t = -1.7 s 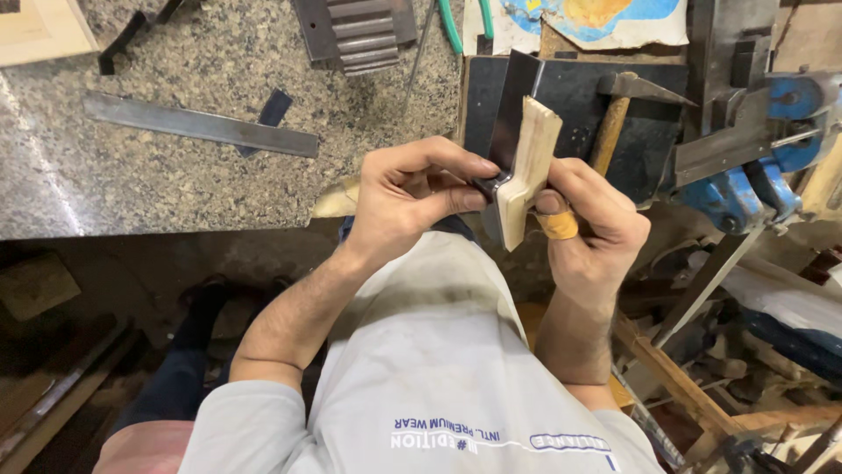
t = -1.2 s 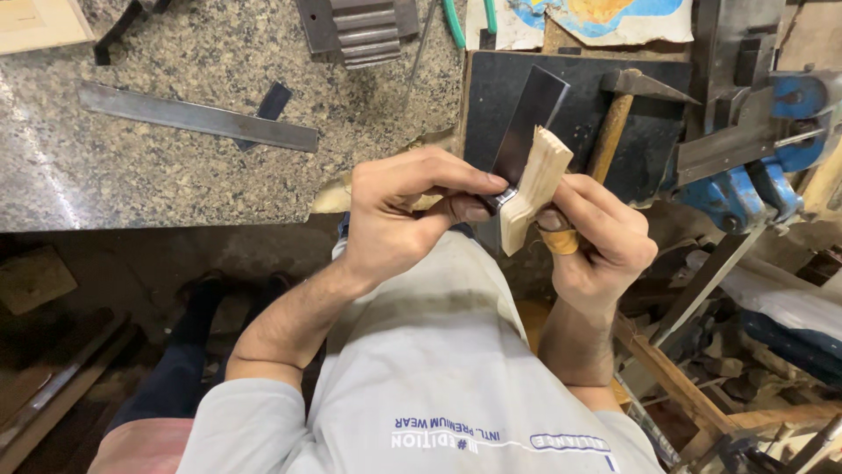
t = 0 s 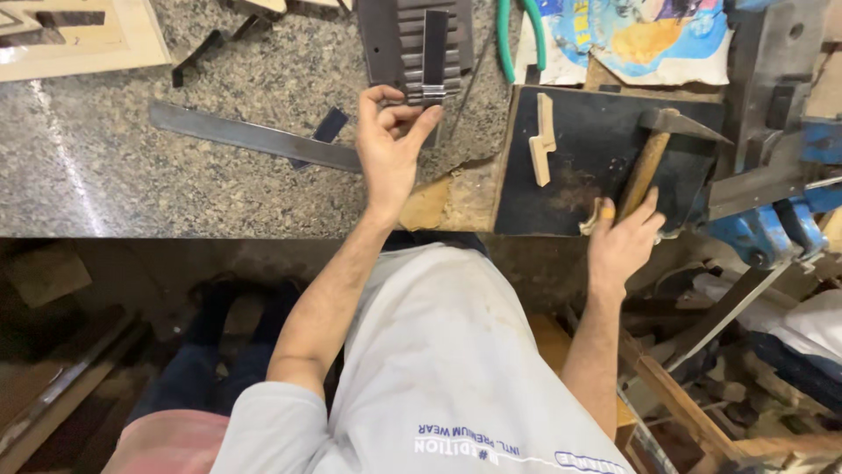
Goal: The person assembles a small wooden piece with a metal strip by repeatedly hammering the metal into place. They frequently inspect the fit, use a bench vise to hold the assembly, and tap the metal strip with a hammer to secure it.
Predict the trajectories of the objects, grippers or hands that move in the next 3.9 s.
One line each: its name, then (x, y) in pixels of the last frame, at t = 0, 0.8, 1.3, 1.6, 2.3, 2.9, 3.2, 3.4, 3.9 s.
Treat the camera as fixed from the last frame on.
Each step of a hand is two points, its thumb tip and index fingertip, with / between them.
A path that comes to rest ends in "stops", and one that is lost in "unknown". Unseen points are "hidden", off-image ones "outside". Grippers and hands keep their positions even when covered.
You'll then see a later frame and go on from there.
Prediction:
hammer with wooden handle: (647, 165) (499, 198) (491, 204) (512, 229) (522, 256) (496, 222) (479, 215) (474, 207) (526, 213)
left hand: (435, 112)/(405, 97) (429, 114)/(427, 120) (430, 115)/(428, 117) (430, 113)/(427, 116) (433, 115)/(428, 121) (431, 110)/(427, 116) (429, 107)/(426, 114) (428, 113)/(422, 119) (425, 118)/(420, 118)
right hand: (610, 196)/(653, 190) (474, 257)/(508, 221) (462, 253)/(490, 220) (470, 262)/(501, 238) (459, 267)/(492, 244) (458, 266)/(494, 251) (454, 266)/(484, 244) (455, 268)/(475, 248) (494, 253)/(523, 235)

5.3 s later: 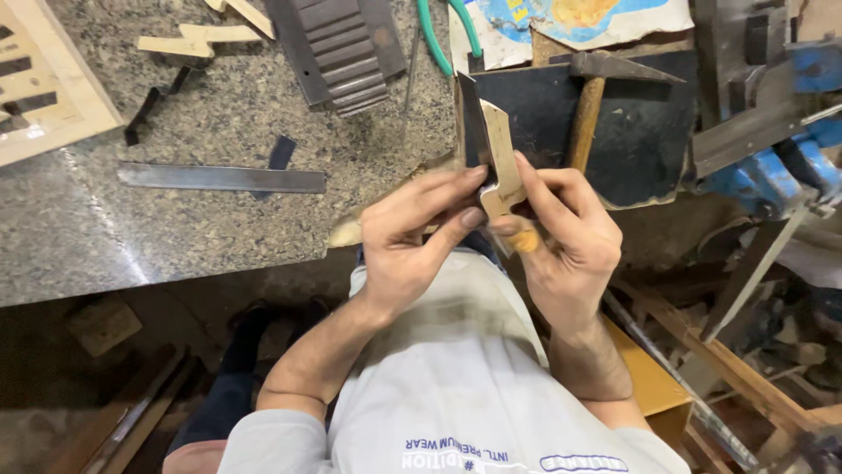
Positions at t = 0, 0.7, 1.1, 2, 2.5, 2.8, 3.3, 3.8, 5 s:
bent dark metal strip: (484, 174) (494, 181) (485, 181) (365, 104) (367, 99) (367, 101) (371, 96) (363, 95) (463, 166)
zigzag wooden template piece: (501, 182) (509, 192) (501, 192) (534, 101) stops
hammer with wooden handle: (585, 121) (585, 121) (585, 121) (599, 128) (472, 197) (451, 199) (485, 255) (420, 205) (600, 131)
left hand: (477, 217)/(477, 175) (481, 221)/(483, 171) (479, 225)/(474, 166) (373, 124)/(377, 130) (374, 116)/(375, 133) (375, 117)/(375, 134) (374, 116)/(374, 131) (372, 122)/(372, 137) (451, 168)/(446, 133)
right hand: (490, 221)/(521, 159) (509, 209)/(530, 174) (495, 205)/(515, 169) (568, 172)/(597, 159) (448, 263)/(481, 223) (438, 268)/(462, 234) (436, 277)/(460, 247) (415, 275)/(434, 243) (465, 182)/(466, 164)

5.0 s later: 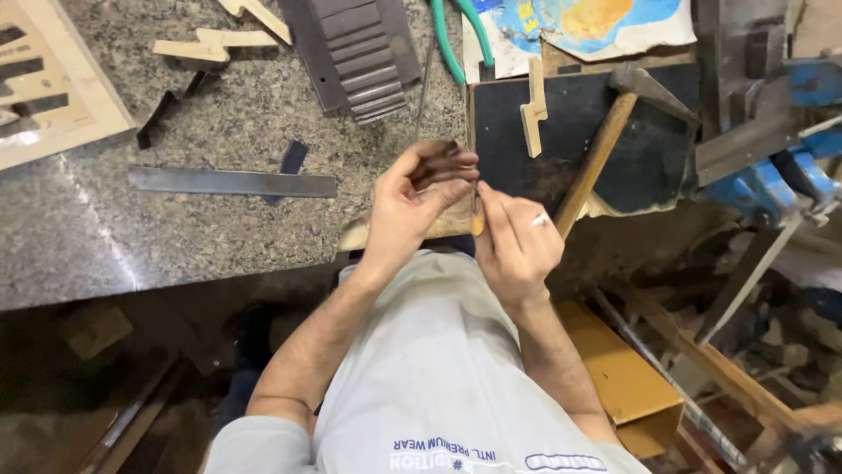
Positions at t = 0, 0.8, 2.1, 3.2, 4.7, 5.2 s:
bent dark metal strip: (474, 182) (487, 154) (511, 187) (379, 115) (367, 112) (371, 111)
zigzag wooden template piece: (534, 109) (490, 158) (520, 179) (552, 131) stops
hammer with wooden handle: (599, 151) (599, 151) (599, 151) (610, 131) (482, 253) (432, 227)
left hand: (461, 183)/(454, 150) (491, 199)/(480, 152) (508, 227)/(498, 172) (384, 131)/(355, 131) (372, 130)/(343, 129) (377, 133)/(346, 129)
right hand: (477, 198)/(479, 181) (507, 178)/(513, 145) (517, 204)/(537, 171) (581, 180)/(594, 170) (434, 280)/(458, 257) (421, 283)/(437, 256)

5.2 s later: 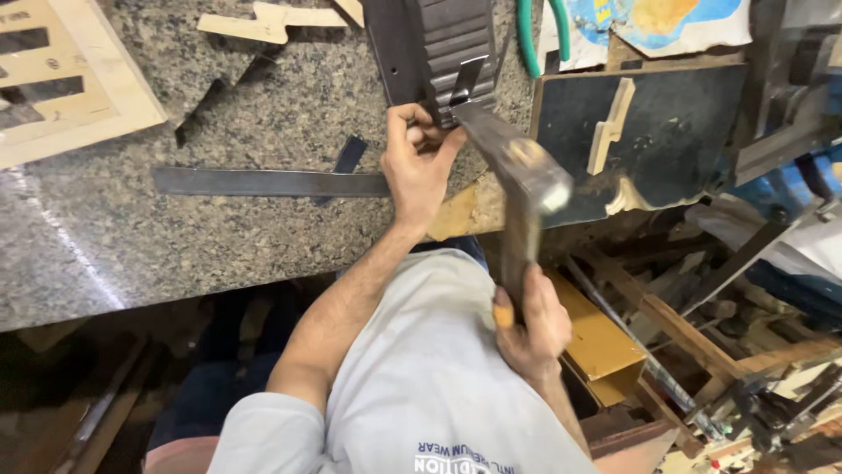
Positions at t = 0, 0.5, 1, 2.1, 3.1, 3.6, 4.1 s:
bent dark metal strip: (459, 103) (461, 115) (489, 151) (721, 228) (710, 257) (714, 257) (712, 244)
zigzag wooden template piece: (609, 128) (609, 128) (609, 128) (651, 184) (663, 208) (671, 214) (677, 216)
hammer with wooden handle: (521, 234) (635, 205) (695, 158) (828, 233) stops
left hand: (462, 128)/(428, 121) (463, 143)/(434, 119) (499, 169)/(493, 128) (688, 288)/(695, 224) (688, 309)/(704, 247) (685, 308)/(708, 249) (688, 296)/(709, 236)
right hand: (503, 291)/(540, 270) (600, 257)/(650, 239) (640, 186)/(681, 164) (708, 252)/(757, 195) (706, 259)/(738, 215) (703, 252)/(738, 213) (703, 249)/(733, 211)

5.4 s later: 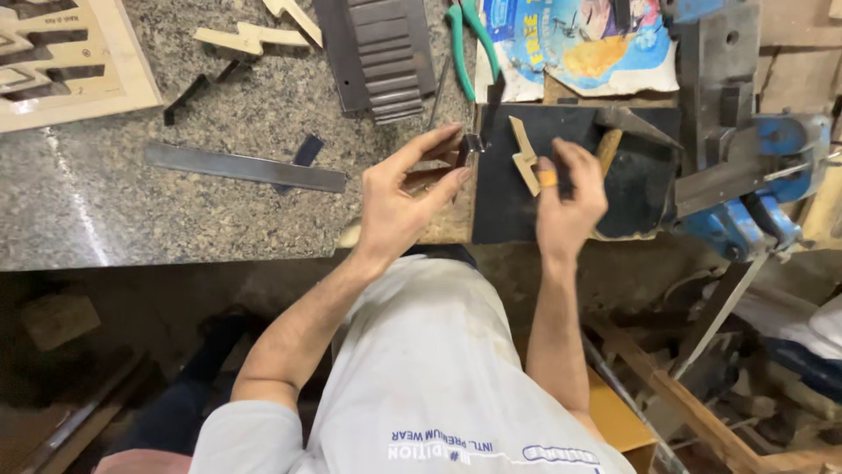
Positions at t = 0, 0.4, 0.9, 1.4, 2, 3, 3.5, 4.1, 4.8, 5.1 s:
bent dark metal strip: (476, 142) (490, 177) (423, 137) (406, 116) (406, 125) (417, 106) (415, 103) (406, 106) (393, 110) (422, 150)
hammer with wooden handle: (606, 153) (606, 153) (606, 153) (602, 164) (572, 229) (476, 212) (483, 213) (461, 200) (602, 173) (586, 178)
left hand: (464, 173)/(454, 122) (458, 179)/(469, 148) (424, 157)/(424, 142) (400, 127)/(393, 121) (387, 129)/(383, 116) (392, 122)/(383, 102) (388, 115)/(382, 101) (390, 110)/(384, 101) (394, 149)/(391, 133) (415, 171)/(418, 150)
right hand: (539, 158)/(553, 141) (515, 163)/(512, 144) (433, 157)/(437, 145) (577, 180)/(612, 169) (547, 257)/(574, 235) (452, 233)/(485, 210) (447, 225)/(481, 205) (434, 226)/(460, 205) (568, 189)/(594, 164) (422, 179)/(434, 151)

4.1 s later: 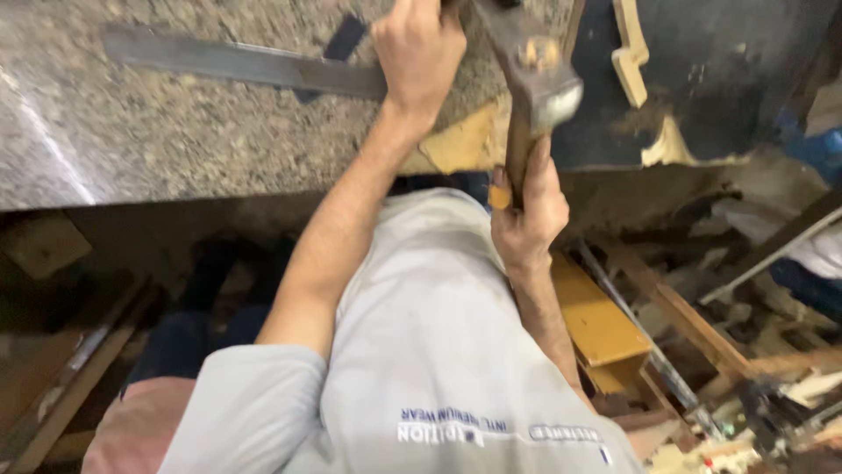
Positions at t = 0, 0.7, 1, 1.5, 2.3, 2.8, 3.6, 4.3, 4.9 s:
bent dark metal strip: (483, 4) (476, 10) (537, 78) (502, 77) outside outside (481, 19) (482, 6) (482, 5)
zigzag wooden template piece: (630, 53) (630, 53) (630, 53) (630, 53) outside outside (635, 76) stops
hammer with wooden handle: (524, 138) (699, 105) (672, 110) (672, 110) (672, 110) (672, 110) (687, 95) (550, 148) (554, 156)
left hand: (443, 10)/outside (472, 72)/(469, 48) (516, 109)/(529, 77) (455, 125)/(478, 67) (565, 37)/outside (603, 19)/outside (479, 32)/(480, 43) (476, 19)/(472, 42) (474, 18)/(471, 42)
right hand: (502, 177)/(548, 152) (682, 131)/(734, 98) (532, 123)/(561, 82) (568, 113)/(569, 60) (586, 31)/outside (614, 20)/outside (662, 122)/(705, 114) (528, 188)/(581, 155) (520, 179)/(570, 154)

